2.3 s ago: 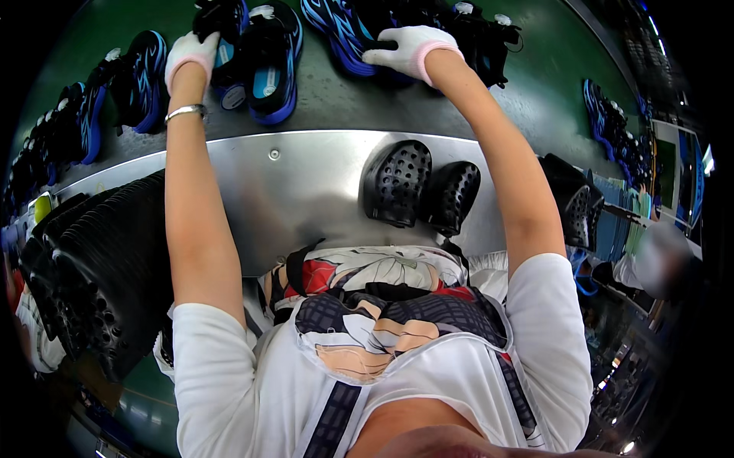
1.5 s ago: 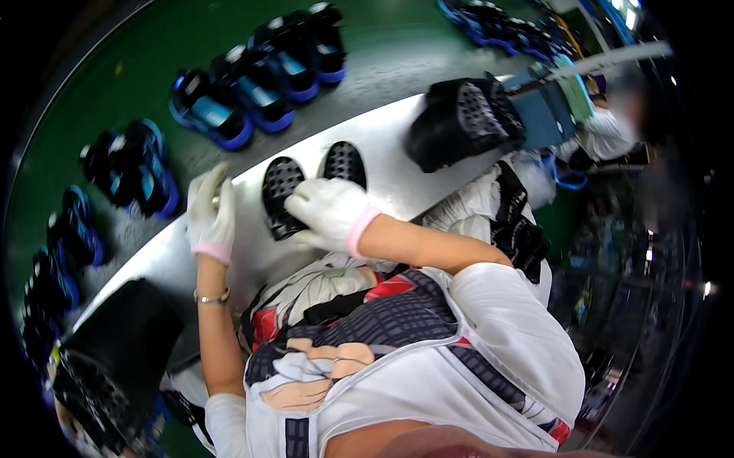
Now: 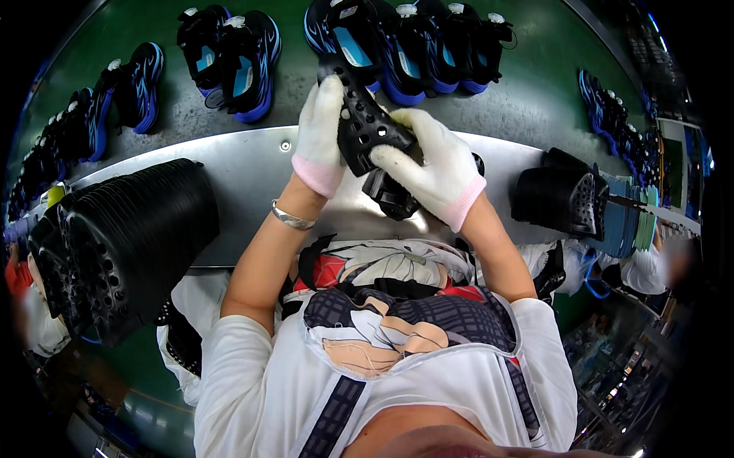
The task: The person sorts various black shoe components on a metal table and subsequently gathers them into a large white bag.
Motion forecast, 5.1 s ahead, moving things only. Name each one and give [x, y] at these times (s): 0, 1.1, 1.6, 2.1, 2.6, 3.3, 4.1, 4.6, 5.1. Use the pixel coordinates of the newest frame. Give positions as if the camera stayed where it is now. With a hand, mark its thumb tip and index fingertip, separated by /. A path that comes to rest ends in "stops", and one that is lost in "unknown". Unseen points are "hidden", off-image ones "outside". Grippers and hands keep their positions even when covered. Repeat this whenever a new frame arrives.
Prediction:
black and blue sneaker 1: [342, 37] [324, 42] [318, 41] [316, 50] [298, 59] stops
black and blue sneaker 2: [398, 52] [398, 52] [398, 52] [398, 52] [398, 52] [398, 52] [398, 52] [340, 35] [330, 47]
black and blue sneaker 3: [440, 46] [440, 46] [440, 46] [440, 46] [440, 46] [440, 46] [440, 46] [440, 46] [419, 45]
black perforated shoe insert 2: [460, 184] [460, 184] [460, 184] [464, 180] [475, 187] [415, 102] [381, 97] [369, 46] hidden
left hand: [329, 78]/[359, 85] [364, 93]/[356, 84] [357, 84]/[348, 75] [338, 82]/[332, 54] [398, 128]/[401, 113] [386, 100]/[410, 86] [379, 93]/[389, 91] [373, 90]/[369, 74] [361, 98]/[356, 93]
right hand: [376, 157]/[392, 120] [341, 52]/[348, 49] [352, 65]/[364, 67] [455, 219]/[469, 196] [479, 224]/[496, 211] [430, 164]/[455, 108] [393, 138]/[418, 127] [383, 52]/[409, 47] [354, 59]/[349, 52]

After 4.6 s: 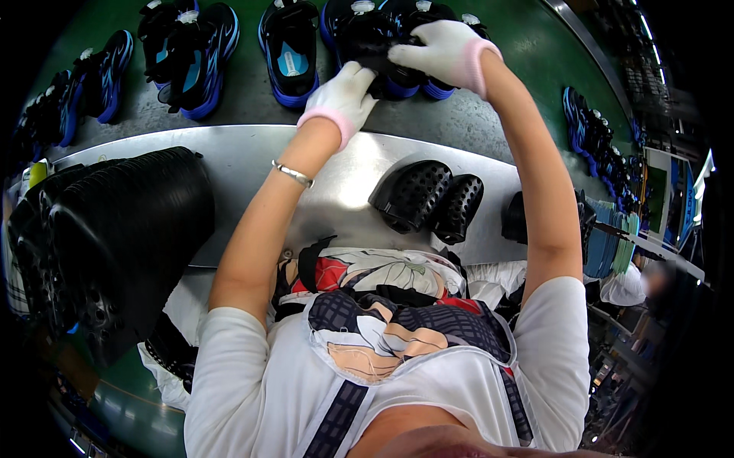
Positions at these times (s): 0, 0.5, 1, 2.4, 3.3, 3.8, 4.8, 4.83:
black and blue sneaker 1: [289, 53] [289, 53] [292, 51] [269, 56] stops
black and blue sneaker 2: [347, 32] [335, 43] [314, 64] stops
black and blue sneaker 3: [401, 29] [405, 41] [409, 53] [431, 97] stops
black perforated shoe insert 3: [412, 195] [412, 195] [412, 195] [430, 189] [448, 186] [451, 201] [411, 132] [409, 128]
left hand: [373, 96]/[371, 77] [357, 102]/[351, 96] [299, 31]/[276, 18] [353, 39]/[337, 3] [437, 133]/[430, 137] [426, 155]/[416, 163] [397, 89]/[412, 105] [397, 90]/[407, 105]
right hand: [395, 58]/[419, 56] [356, 60]/[352, 52] [408, 63]/[410, 69] [416, 225]/[435, 200] [449, 230]/[468, 209] [451, 241]/[472, 224] [412, 161]/[429, 148] [413, 154]/[430, 141]

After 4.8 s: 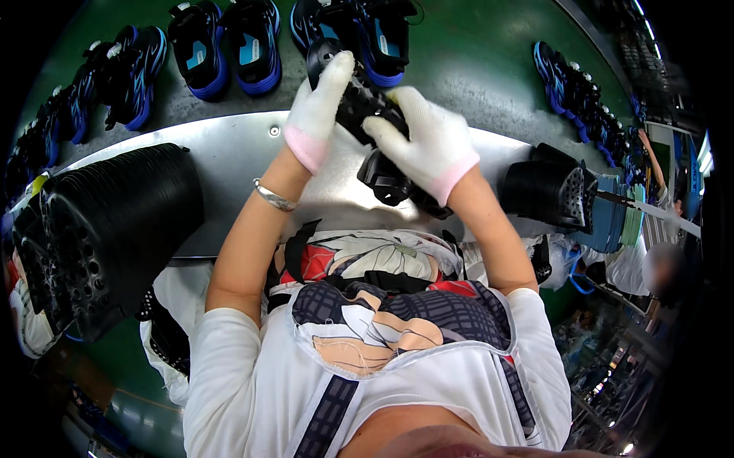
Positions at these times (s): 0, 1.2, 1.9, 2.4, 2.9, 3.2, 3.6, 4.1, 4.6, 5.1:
black and blue sneaker 3: [319, 23] [300, 33] [299, 40] [264, 36] stops
black and blue sneaker 4: [384, 40] [384, 40] [384, 40] [384, 40] [384, 40] [384, 40] [384, 40] [329, 12] [324, 16] [301, 22]
black perforated shoe insert 4: [448, 178] [448, 178] [448, 178] [456, 176] [465, 173] [371, 112] [352, 78] [351, 44] hidden hidden
left hand: [341, 59]/[360, 76] [347, 89]/[333, 82] [310, 55]/[301, 30] [357, 87]/[356, 62] [380, 101]/[379, 87] [369, 97]/[404, 101] [354, 72]/[362, 68] [346, 73]/[344, 56] [354, 69]/[342, 66] [331, 74]/[321, 72]
right hand: [370, 125]/[391, 110] [324, 46]/[326, 40] [458, 183]/[465, 171] [441, 208]/[454, 190] [458, 214]/[475, 185] [405, 183]/[414, 132] [377, 126]/[398, 107] [378, 48]/[401, 52] [326, 27]/[337, 25] [300, 40]/[298, 29]

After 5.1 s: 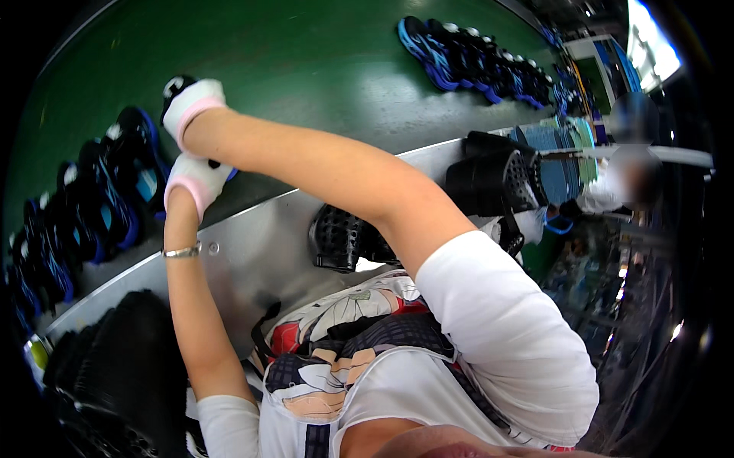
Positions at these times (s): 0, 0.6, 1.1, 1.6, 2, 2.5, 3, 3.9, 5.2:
black and blue sneaker 4: [189, 114] [189, 134] [182, 139] [182, 129] [180, 121] [129, 158] stops
black and blue sneaker 5: [427, 53] [422, 50] [403, 57] [304, 73] [296, 127] [296, 127] [296, 127] [296, 127] [238, 99]
black and blue sneaker 6: hidden [451, 59] [433, 61] [355, 81] [325, 90] stops
black perforated shoe insert 5: [337, 237] [337, 237] [337, 237] [337, 237] [337, 237] [342, 218] [348, 218] [305, 179] hidden
left hand: [234, 159]/[225, 158] [220, 166]/[204, 169] [213, 171]/[198, 177] [215, 157]/[200, 159] [207, 149]/[188, 143] [228, 171]/[209, 145] [289, 198]/[279, 180] [277, 142]/[293, 142] [282, 147]/[281, 140]
right hand: [193, 137]/[189, 125] [439, 34]/[442, 28] [427, 63]/[432, 62] [332, 70]/[345, 69] [346, 161]/[345, 148] [347, 254]/[354, 230] [353, 251]/[357, 234] [332, 206]/[343, 185] [260, 111]/[270, 100]

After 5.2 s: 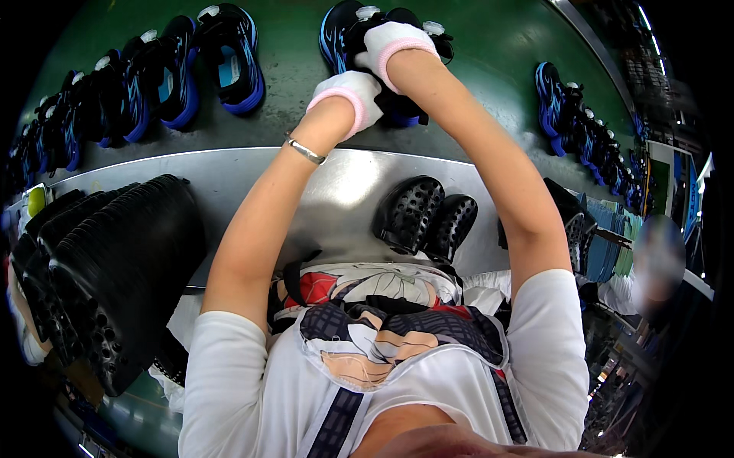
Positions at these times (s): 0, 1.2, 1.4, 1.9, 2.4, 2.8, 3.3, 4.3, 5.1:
black and blue sneaker 5: [346, 41] [334, 47] [331, 49] [252, 54] stops
black and blue sneaker 6: [415, 69] [415, 69] [415, 69] [415, 69] [415, 69] [415, 69] [362, 25] [341, 36] [336, 49]
black perforated shoe insert 6: [451, 227] [451, 227] [451, 227] [456, 220] [426, 202] [400, 146] [410, 87] hidden hidden
left hand: [370, 108]/[369, 100] [353, 89]/[347, 78] [347, 81]/[332, 69] [348, 103]/[347, 65] [423, 171]/[439, 165] [399, 143]/[397, 128] [379, 104]/[376, 81] [368, 105]/[358, 94] [352, 103]/[339, 78]
right hand: [364, 63]/[376, 57] [389, 94]/[393, 93] [462, 193]/[463, 187] [437, 247]/[450, 233] [429, 249]/[443, 219] [406, 186]/[426, 172] [425, 103]/[441, 108] [355, 64]/[353, 52] [533, 103]/[542, 97]

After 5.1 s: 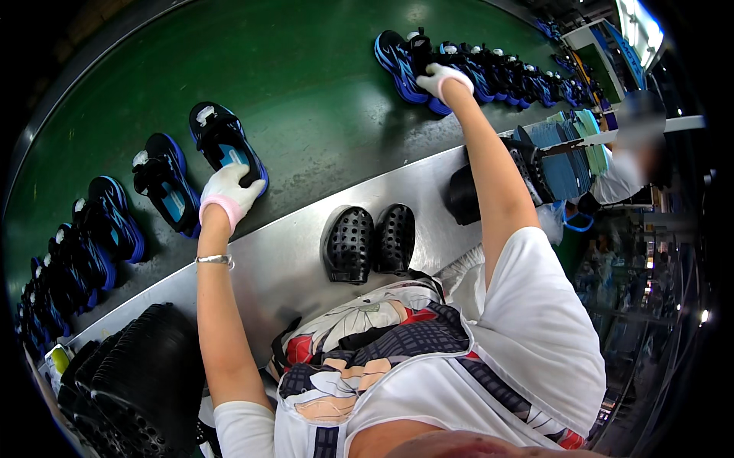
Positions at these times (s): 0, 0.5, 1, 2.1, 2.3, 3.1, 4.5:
black and blue sneaker 6: [226, 144] [222, 148] [221, 148] [200, 164] stops
black and blue sneaker 7: [400, 66] [329, 79] [292, 164] [275, 170] [275, 170] [275, 170] [240, 147]
black and blue sneaker 8: [434, 76] [377, 93] [326, 160] stops
black perforated shoe insert 7: [347, 244] [347, 244] [347, 244] [348, 228] [347, 226] [313, 229] [257, 127]
left hand: [259, 184]/[241, 167] [256, 183]/[241, 176] [247, 172]/[229, 154] [296, 204]/[290, 188] [298, 206]/[293, 190] [274, 191]/[291, 185] [299, 190]/[291, 182]
right hand: [418, 80]/[426, 68] [343, 91]/[356, 74] [329, 177]/[331, 158] [362, 262]/[365, 233] [359, 257]/[367, 233] [335, 251]/[337, 212] [272, 151]/[270, 141]

